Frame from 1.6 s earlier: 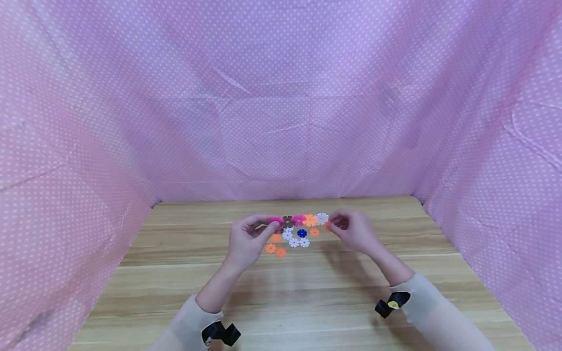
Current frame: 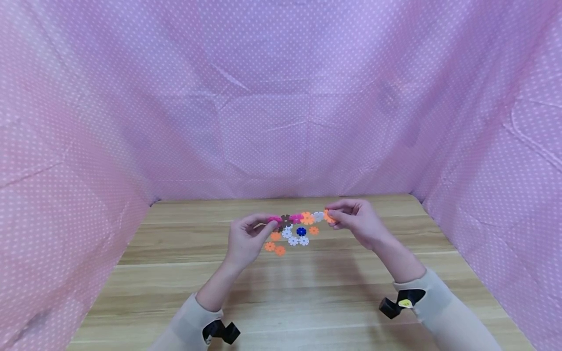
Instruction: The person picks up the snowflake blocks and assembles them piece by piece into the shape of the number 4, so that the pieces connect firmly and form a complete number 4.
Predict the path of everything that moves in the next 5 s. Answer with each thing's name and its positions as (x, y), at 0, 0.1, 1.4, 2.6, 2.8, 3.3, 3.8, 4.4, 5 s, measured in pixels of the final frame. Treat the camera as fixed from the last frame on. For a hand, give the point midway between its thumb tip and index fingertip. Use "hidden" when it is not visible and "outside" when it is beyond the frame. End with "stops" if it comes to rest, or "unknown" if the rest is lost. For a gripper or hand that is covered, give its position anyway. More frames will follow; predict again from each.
right hand: (328, 214) (327, 214) (327, 214) (327, 212) (327, 212) (318, 225) (308, 236) (301, 244) (300, 247)

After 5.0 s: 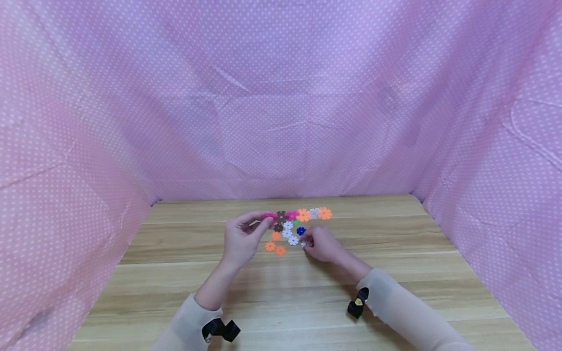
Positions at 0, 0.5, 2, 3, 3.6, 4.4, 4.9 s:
white snowflake block: (304, 243) (307, 244) (318, 219) (330, 205) (328, 205) (326, 204) (326, 201)
right hand: (300, 247) (301, 247) (316, 225) (326, 209) stops

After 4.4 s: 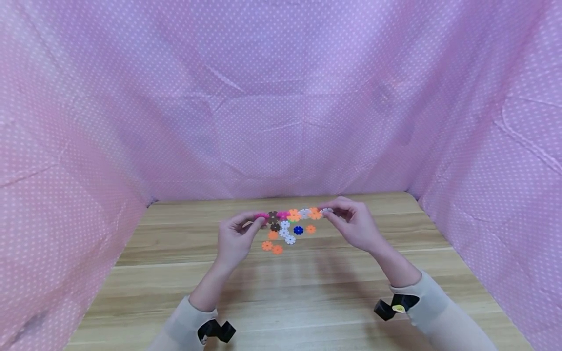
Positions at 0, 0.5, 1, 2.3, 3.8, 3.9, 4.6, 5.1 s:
left hand: (261, 219) (263, 217) (265, 220) (285, 224) (285, 224) stops

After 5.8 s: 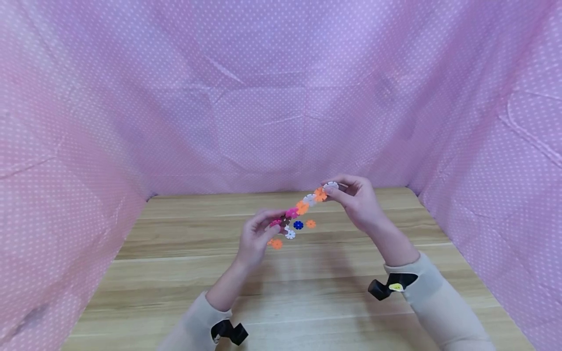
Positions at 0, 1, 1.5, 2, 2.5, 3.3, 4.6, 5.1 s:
multicolored snowflake block chain: (292, 214) (284, 194) (287, 189) (288, 190) (290, 187) (295, 188) (302, 200) (303, 198)
orange snowflake block: (321, 195) (305, 166) (312, 162) (314, 164) (317, 160) (323, 162) (336, 178) (340, 176)
white snowflake block: (330, 187) (314, 156) (320, 152) (325, 154) (325, 151) (332, 153) (348, 171) (352, 168)
orange snowflake block: (311, 224) (311, 224) (310, 224) (316, 225) (315, 206) (299, 204) (295, 214) (296, 212)
left hand: (281, 221) (273, 212) (273, 210) (273, 208) (275, 205) (280, 206) (285, 213) (284, 211)
right hand: (324, 189) (312, 209) (308, 225) (313, 228) (311, 208) (303, 207) (300, 219) (298, 215)

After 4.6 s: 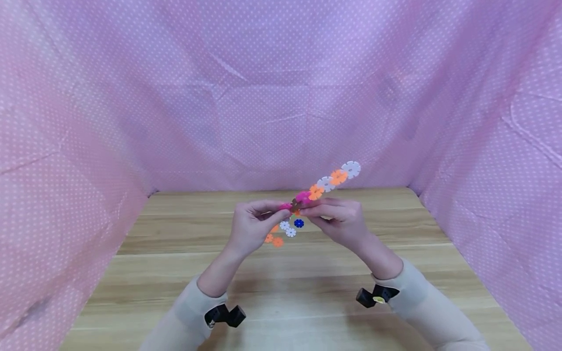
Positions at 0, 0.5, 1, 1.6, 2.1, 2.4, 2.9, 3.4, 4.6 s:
blue snowflake block: (299, 223) (299, 223) (299, 223) (299, 223) (299, 223) (299, 223) (299, 225) (304, 226) (312, 207)
right hand: (302, 217) (300, 212) (302, 211) (309, 201) (302, 215) (299, 219) (296, 228) (299, 229) (310, 210)

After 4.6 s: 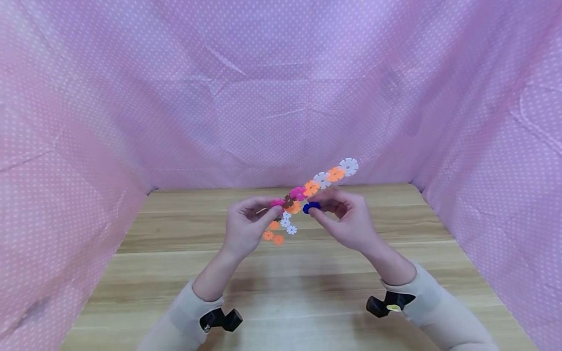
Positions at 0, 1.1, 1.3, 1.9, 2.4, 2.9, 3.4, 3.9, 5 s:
multicolored snowflake block chain: (299, 193) (296, 195) (296, 197) (296, 198) (300, 204) (299, 205) (297, 198) (299, 203) (299, 205)
orange snowflake block: (335, 174) (334, 175) (334, 177) (333, 178) (338, 186) (337, 185) (335, 177) (339, 184) (339, 189)
white snowflake block: (349, 167) (347, 169) (347, 170) (346, 170) (351, 180) (351, 178) (348, 169) (353, 177) (353, 183)
orange snowflake block: (294, 207) (292, 209) (293, 211) (293, 212) (294, 218) (294, 219) (293, 213) (295, 216) (295, 219)
right hand: (310, 210) (305, 211) (306, 212) (304, 213) (307, 222) (309, 222) (305, 215) stops

